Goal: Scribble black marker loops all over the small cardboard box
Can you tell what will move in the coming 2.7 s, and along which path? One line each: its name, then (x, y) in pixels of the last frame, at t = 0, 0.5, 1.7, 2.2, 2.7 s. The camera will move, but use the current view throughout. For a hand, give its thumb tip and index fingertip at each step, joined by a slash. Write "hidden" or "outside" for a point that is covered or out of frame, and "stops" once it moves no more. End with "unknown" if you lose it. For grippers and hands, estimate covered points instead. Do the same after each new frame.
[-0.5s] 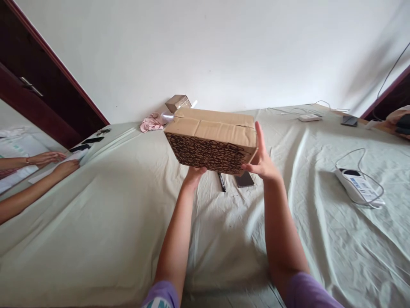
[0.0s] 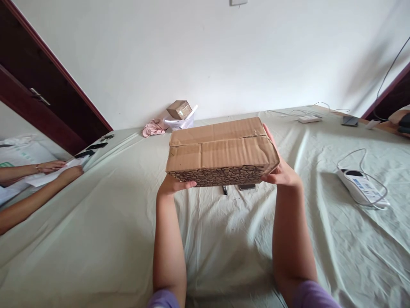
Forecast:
small cardboard box with black scribbles: (222, 153) (232, 167) (222, 152) (218, 164) (235, 172)
left hand: (197, 182)/(192, 156) (206, 184)/(188, 144) (196, 178)/(175, 143) (203, 199)/(175, 140) (220, 203)/(203, 145)
right hand: (259, 179)/(252, 127) (265, 136)/(246, 141) (253, 166)/(276, 113) (261, 186)/(261, 117) (260, 134)/(235, 138)

